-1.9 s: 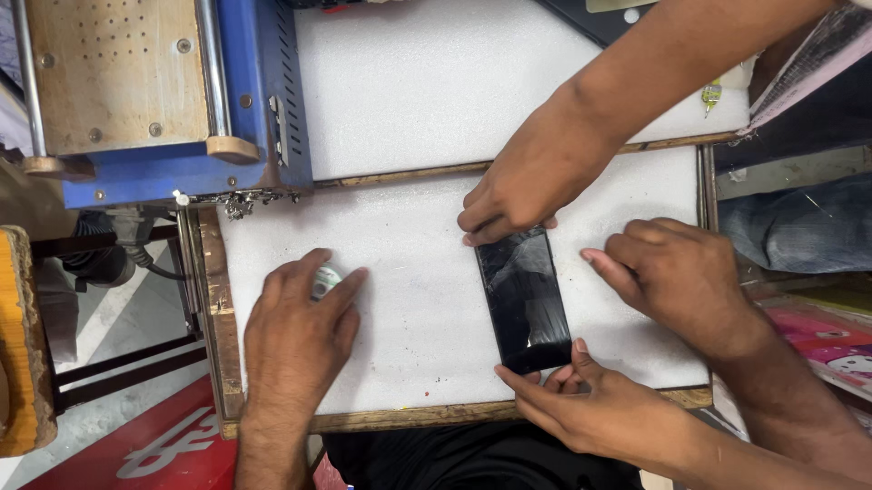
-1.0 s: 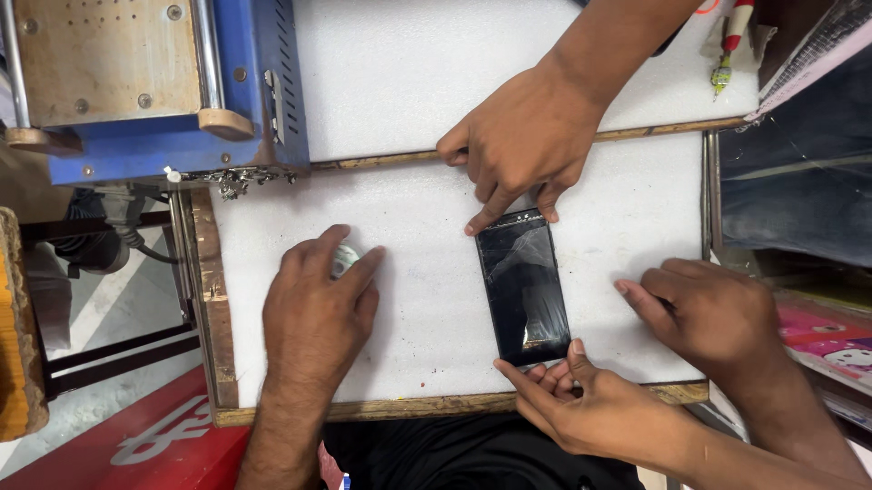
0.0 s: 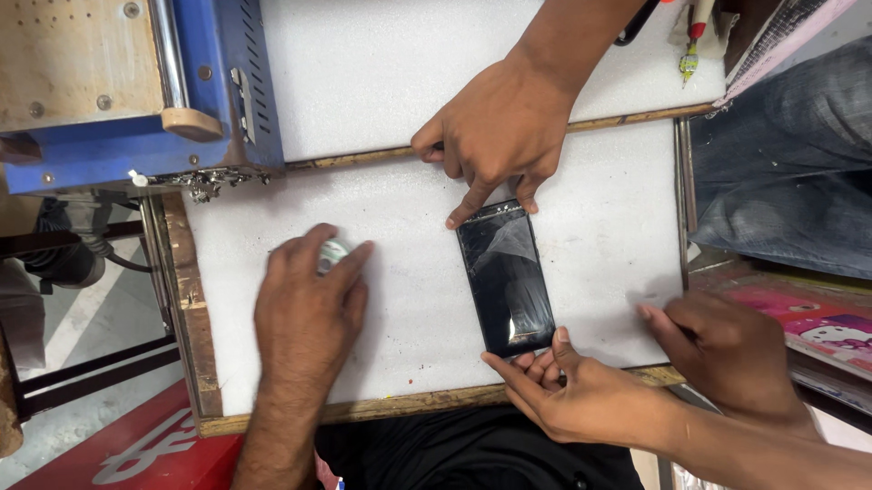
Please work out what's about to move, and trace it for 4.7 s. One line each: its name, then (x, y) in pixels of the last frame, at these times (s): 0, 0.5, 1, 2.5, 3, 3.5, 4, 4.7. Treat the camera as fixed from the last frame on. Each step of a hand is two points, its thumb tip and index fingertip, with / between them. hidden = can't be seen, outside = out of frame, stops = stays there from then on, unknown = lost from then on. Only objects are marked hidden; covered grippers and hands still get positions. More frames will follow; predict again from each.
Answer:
small spool of thin cutting wire: (331, 255) (238, 280) (311, 249) (229, 323) (320, 353) (346, 393) hidden hidden
left hand: (364, 287)/(365, 252) (275, 295)/(275, 274) (340, 272)/(346, 248) (265, 336)/(265, 310) (357, 379)/(357, 338) (375, 411)/(373, 364) (385, 403)/(387, 369) (349, 444)/(351, 404)
right hand: (562, 334)/(537, 345) (555, 348)/(546, 350) (555, 352)/(538, 349) (556, 349)/(541, 345) (554, 352)/(527, 350) (564, 348)/(565, 347) stops

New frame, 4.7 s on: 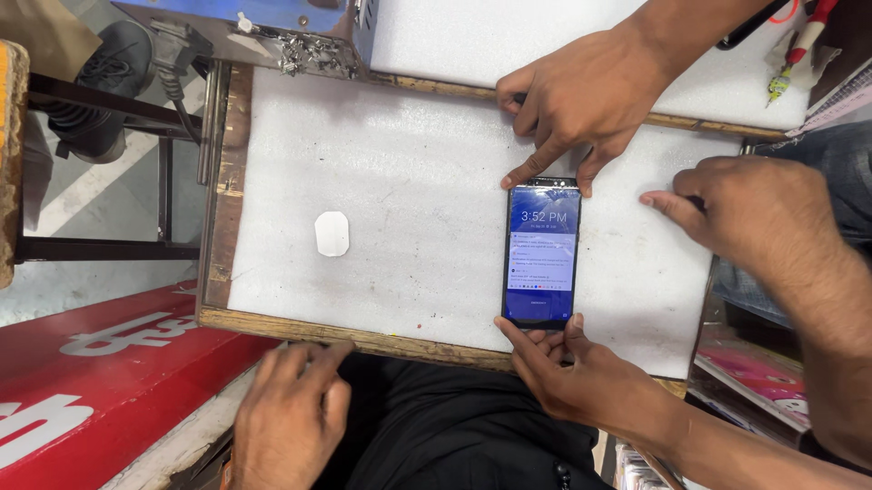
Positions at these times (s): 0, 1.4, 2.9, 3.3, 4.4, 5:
small spool of thin cutting wire: hidden hidden (373, 307) (334, 268) (223, 158) (160, 208)
left hand: (332, 377)/(343, 340) (328, 291)/(332, 264) (396, 311)/(417, 278) (315, 364)/(337, 329) (246, 145)/(235, 146) (184, 202)/(181, 197)
right hand: (566, 337)/(565, 337) (571, 330)/(556, 332) (583, 324)/(576, 328) (579, 325)/(574, 327) (577, 330)/(565, 332) (570, 336)/(552, 321)

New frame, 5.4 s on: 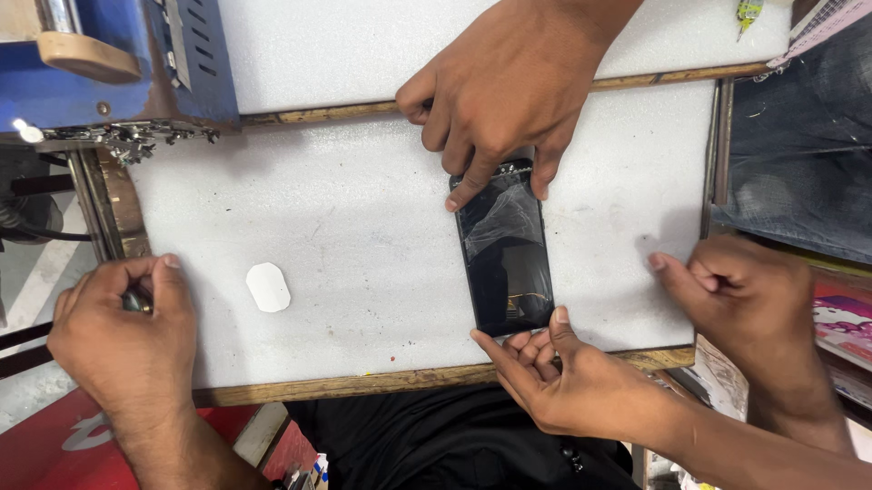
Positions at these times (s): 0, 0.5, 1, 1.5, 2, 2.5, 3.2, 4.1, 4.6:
small spool of thin cutting wire: (136, 301) (117, 294) (97, 283) (158, 239) (230, 221) (289, 224) (292, 268) (253, 358) (292, 335)
left hand: (162, 273)/(153, 284) (157, 266)/(140, 270) (127, 254)/(116, 261) (190, 213)/(181, 226) (263, 194)/(244, 202) (323, 201)/(300, 204) (326, 239)/(310, 239) (284, 329)/(264, 342) (322, 312)/(300, 318)
right hand: (550, 327)/(531, 321) (561, 312)/(549, 326) (548, 335)/(539, 325) (549, 335)/(535, 328) (548, 326)/(526, 320) (544, 321)/(499, 321) (551, 313)/(528, 322) (546, 322)/(532, 322) (544, 321)/(528, 322)

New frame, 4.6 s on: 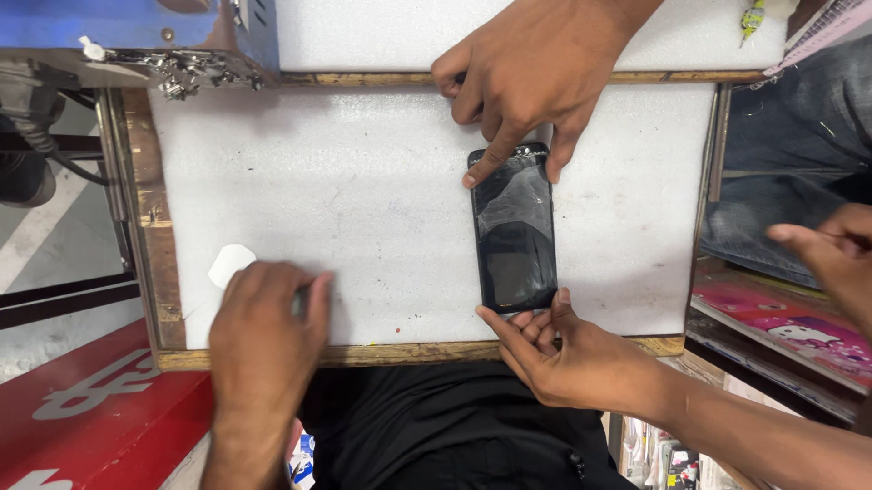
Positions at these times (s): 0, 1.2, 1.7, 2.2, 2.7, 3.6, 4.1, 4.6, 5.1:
small spool of thin cutting wire: (298, 302) (337, 316) (328, 410) (257, 313) (179, 206) (101, 218) (98, 254) (115, 237) (91, 239)
left hand: (330, 282)/(307, 286) (352, 310)/(379, 283) (346, 405)/(369, 364) (315, 448)/(339, 400) (208, 196)/(203, 191) (171, 201)/(147, 200) (155, 230)/(130, 236) (163, 216)/(145, 223) (140, 216)/(118, 230)
right hand: (547, 307)/(532, 307) (550, 309)/(543, 306) (555, 301)/(562, 307) (553, 298)/(560, 304) (548, 301)/(547, 302) (554, 299)/(543, 299) (541, 318)/(530, 308) (544, 313)/(524, 305) (551, 304)/(539, 305)

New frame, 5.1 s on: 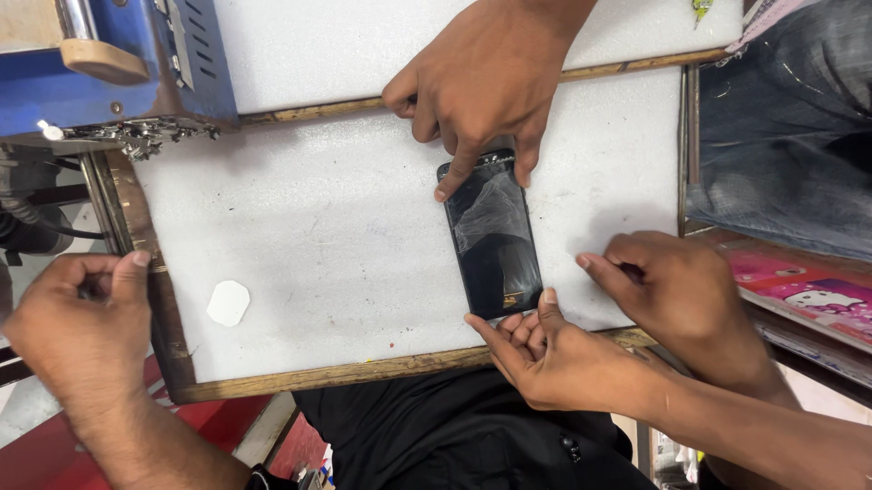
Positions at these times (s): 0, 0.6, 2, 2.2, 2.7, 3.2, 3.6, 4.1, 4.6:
small spool of thin cutting wire: (93, 290) (201, 223) (208, 258) (205, 263) (221, 270) (248, 295) (185, 302) (211, 335) (229, 377)
left hand: (137, 263)/(118, 278) (248, 202)/(225, 216) (251, 228)/(240, 223) (246, 228)/(241, 221) (267, 238)/(246, 235) (288, 256)/(268, 259) (219, 261)/(203, 274) (248, 294)/(229, 303) (244, 339)/(250, 325)
right hand: (543, 306)/(531, 308) (534, 310)/(518, 307) (533, 294)/(514, 305) (536, 298)/(513, 305) (538, 304)/(533, 306) (548, 296)/(527, 304) (549, 303)/(521, 308) stops

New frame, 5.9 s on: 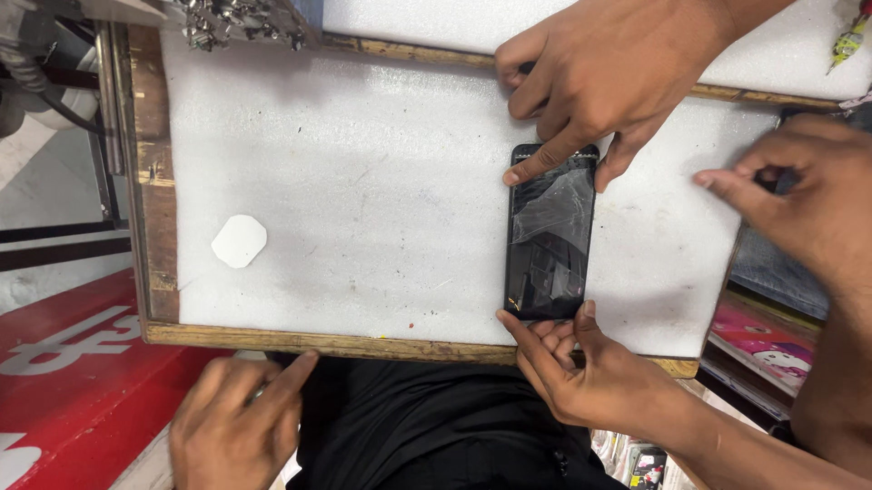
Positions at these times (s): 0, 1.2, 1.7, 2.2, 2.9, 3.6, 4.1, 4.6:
small spool of thin cutting wire: (256, 395) hidden hidden (133, 312) (84, 260) (109, 354) (186, 285) (195, 282)
left hand: (291, 391)/(307, 359) (344, 458)/(356, 435) (370, 486)/(388, 465) (147, 280)/(147, 276) (102, 226)/(100, 230) (133, 319)/(127, 323) (205, 255)/(201, 255) (222, 242)/(215, 246)
right hand: (585, 308)/(567, 317) (574, 312)/(584, 318) (578, 300)/(585, 312) (580, 308)/(575, 313) (561, 313)/(557, 309) (574, 301)/(568, 308) (577, 297)/(568, 312) (559, 314)/(552, 307)

